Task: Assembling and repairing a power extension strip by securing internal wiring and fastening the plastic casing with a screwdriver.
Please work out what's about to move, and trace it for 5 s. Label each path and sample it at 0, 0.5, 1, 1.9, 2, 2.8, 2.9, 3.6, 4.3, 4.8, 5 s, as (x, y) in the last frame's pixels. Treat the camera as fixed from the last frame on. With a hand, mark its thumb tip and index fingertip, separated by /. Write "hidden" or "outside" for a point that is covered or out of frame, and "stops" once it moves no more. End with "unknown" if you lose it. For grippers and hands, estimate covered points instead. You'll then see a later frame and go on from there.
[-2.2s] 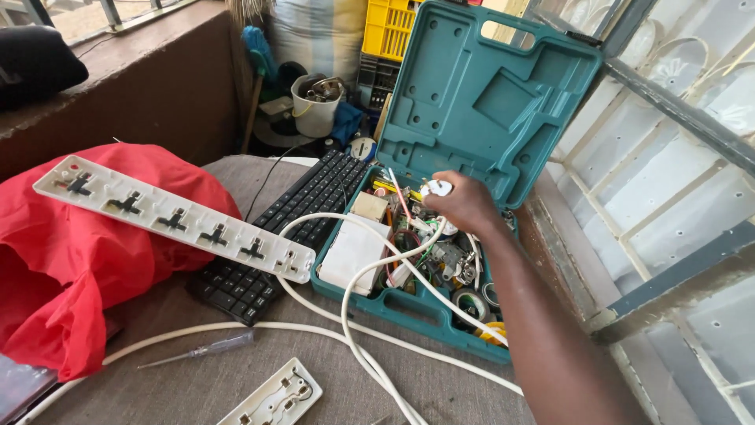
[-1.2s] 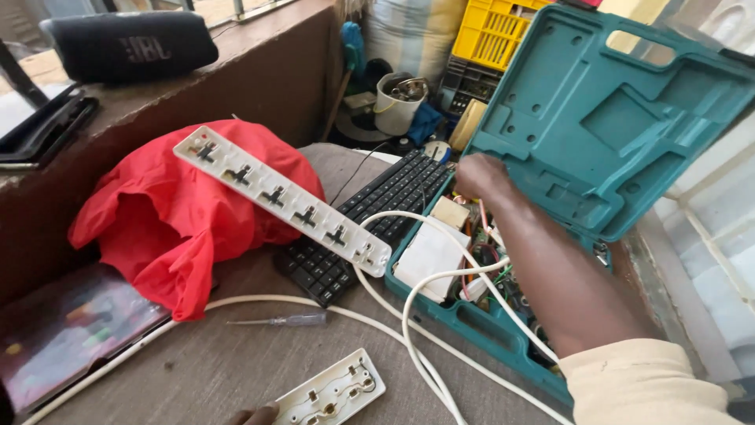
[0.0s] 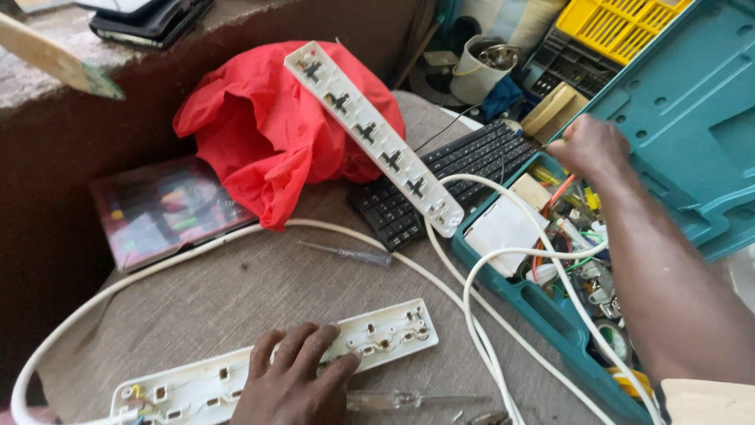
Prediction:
yellow and black screwdriver: hidden (583, 158) (554, 194) (438, 343) (437, 338) (430, 354) (439, 347) (432, 351) (419, 351) (382, 331) (384, 332)
left hand: (339, 376)/(354, 360) (339, 398)/(354, 362) (337, 394)/(348, 365) (332, 393)/(340, 361) (332, 392)/(340, 361) (330, 387)/(335, 359) (332, 394)/(337, 360) stops
right hand: (554, 150)/(568, 157) (580, 137)/(588, 130) unknown

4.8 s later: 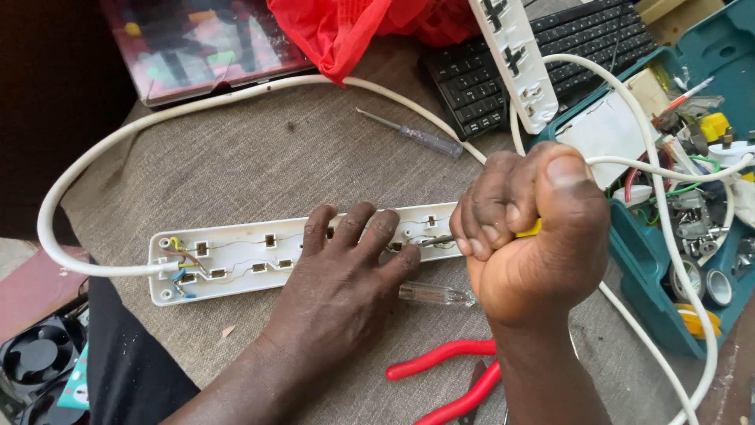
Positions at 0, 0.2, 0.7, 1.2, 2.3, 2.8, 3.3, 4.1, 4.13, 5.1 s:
yellow and black screwdriver: (527, 229) (528, 231) (583, 285) (530, 263) (459, 225) (495, 258) (450, 237) (456, 252) (459, 250) (506, 274)
left hand: (399, 286)/(410, 256) (398, 287)/(410, 257) (382, 269)/(375, 243) (378, 274)/(363, 267) (376, 274)/(362, 267) (374, 269)/(360, 267) stops
right hand: (561, 169)/(524, 218) (561, 170)/(525, 221) (627, 232)/(565, 274) (591, 198)/(532, 255) (524, 178)/(485, 169) (546, 220)/(481, 262) (496, 193)/(455, 215) (489, 187)/(468, 238) (491, 181)/(471, 235) (525, 217)/(514, 265)

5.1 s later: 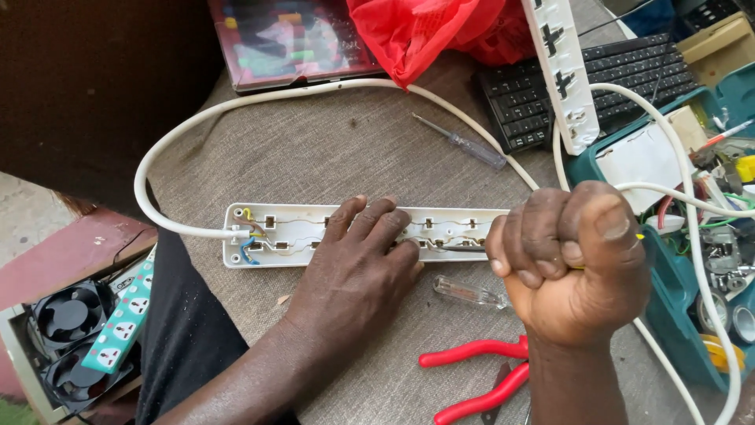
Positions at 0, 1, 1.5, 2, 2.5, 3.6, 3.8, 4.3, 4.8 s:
yellow and black screwdriver: (573, 260) (558, 253) (547, 256) (590, 242) (577, 235) (619, 273) (608, 291) (539, 275) (533, 275)
left hand: (422, 258)/(406, 259) (422, 255)/(406, 257) (423, 257)/(407, 259) (423, 259)/(409, 259) (422, 258)/(407, 263) (383, 276)/(395, 209) (360, 274)/(366, 226) (362, 263)/(364, 254) (349, 277)/(368, 250)
right hand: (604, 207)/(576, 256) (635, 202)/(567, 249) (627, 211)/(551, 257) (571, 198)/(542, 246) (528, 189)/(527, 233) (750, 251)/(598, 274) (711, 259)/(578, 291) (602, 240)/(520, 278) (590, 242)/(513, 279)

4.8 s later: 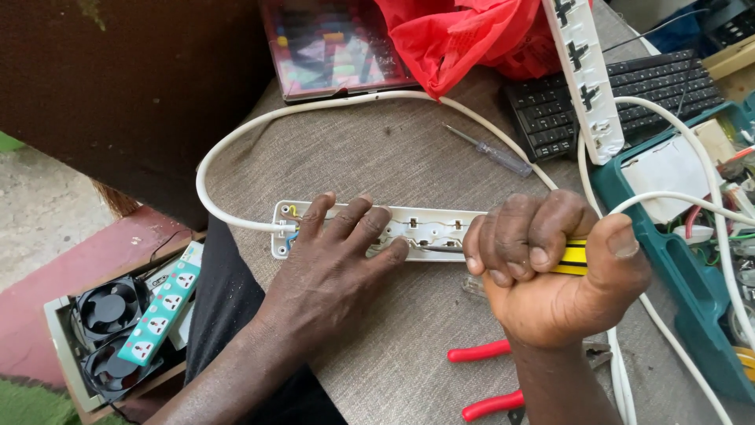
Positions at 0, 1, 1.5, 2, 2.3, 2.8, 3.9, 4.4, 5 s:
yellow and black screwdriver: (564, 257) (485, 244) (483, 226) (552, 234) (586, 229) (541, 213) (512, 222) (471, 229) (443, 192)
left hand: (381, 271)/(400, 246) (385, 272)/(399, 246) (385, 273)/(400, 245) (384, 265)/(397, 247) (393, 260)/(389, 241) (392, 258)/(387, 249) (353, 263)/(343, 240) (343, 257)/(347, 247) (337, 265)/(349, 243)
right hand: (618, 223)/(544, 265) (523, 189)/(488, 235) (530, 156)/(487, 216) (637, 166)/(569, 232) (658, 164)/(569, 233) (576, 154)/(523, 223) (552, 154)/(496, 227) (506, 167)/(464, 235) (525, 92)/(466, 166)

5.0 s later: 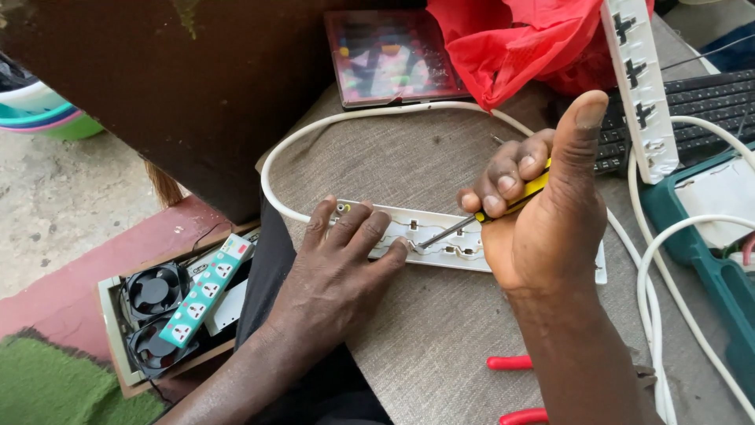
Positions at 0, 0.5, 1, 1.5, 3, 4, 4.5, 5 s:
yellow and black screwdriver: (510, 201) (494, 225) (514, 232) (549, 242) (367, 234) (386, 218) (331, 242) (447, 221)
white power strip base with wiring: (458, 241) (458, 240) (455, 239) (456, 241) (440, 240) (435, 245) (436, 246) (446, 241)
left hand: (387, 264)/(399, 244) (390, 263)/(399, 244) (389, 259)/(398, 244) (377, 261)/(358, 214) (359, 254)/(356, 238) (357, 250)/(355, 239) (357, 252)/(348, 245) (362, 252)/(364, 235)
right hand: (605, 111)/(531, 177) (524, 155)/(492, 220) (468, 224)/(478, 258) (593, 174)/(553, 241) (432, 157)/(431, 218) (405, 133)/(406, 201) (351, 183)/(380, 229) (498, 139)/(490, 205)

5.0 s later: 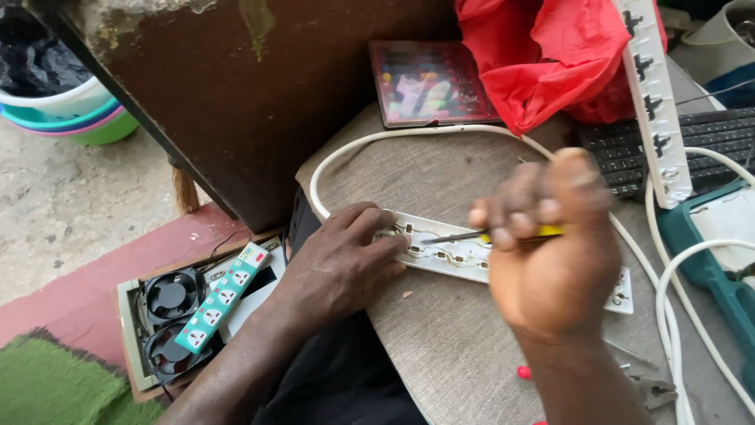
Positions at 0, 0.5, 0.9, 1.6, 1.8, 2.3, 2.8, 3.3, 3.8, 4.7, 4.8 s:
yellow and black screwdriver: (513, 234) (684, 296) (632, 307) (623, 305) (628, 304) (706, 306) (674, 295) (647, 293) (661, 295) (695, 281) (680, 278)
white power strip base with wiring: (486, 255) (506, 260) (512, 263) (506, 259) (509, 259) (497, 256) (496, 250) (486, 250) (492, 254) (519, 261) (519, 261)
left hand: (406, 262)/(408, 246) (410, 267)/(414, 234) (405, 259)/(413, 198) (412, 258)/(415, 178) (413, 257)/(418, 215) (396, 261)/(407, 209) (382, 253)/(396, 197) (377, 252)/(393, 198) (376, 253)/(392, 199) (396, 248)/(405, 213) (396, 260)/(403, 207)
right hand: (566, 166)/(551, 221) (619, 275)/(637, 275) (590, 316)/(601, 262) (587, 315)/(600, 262) (589, 312)/(602, 261) (664, 304)/(661, 266) (644, 296)/(631, 294) (619, 294)/(622, 290) (636, 291)/(620, 279) (689, 273)/(673, 257) (671, 274)/(662, 257)

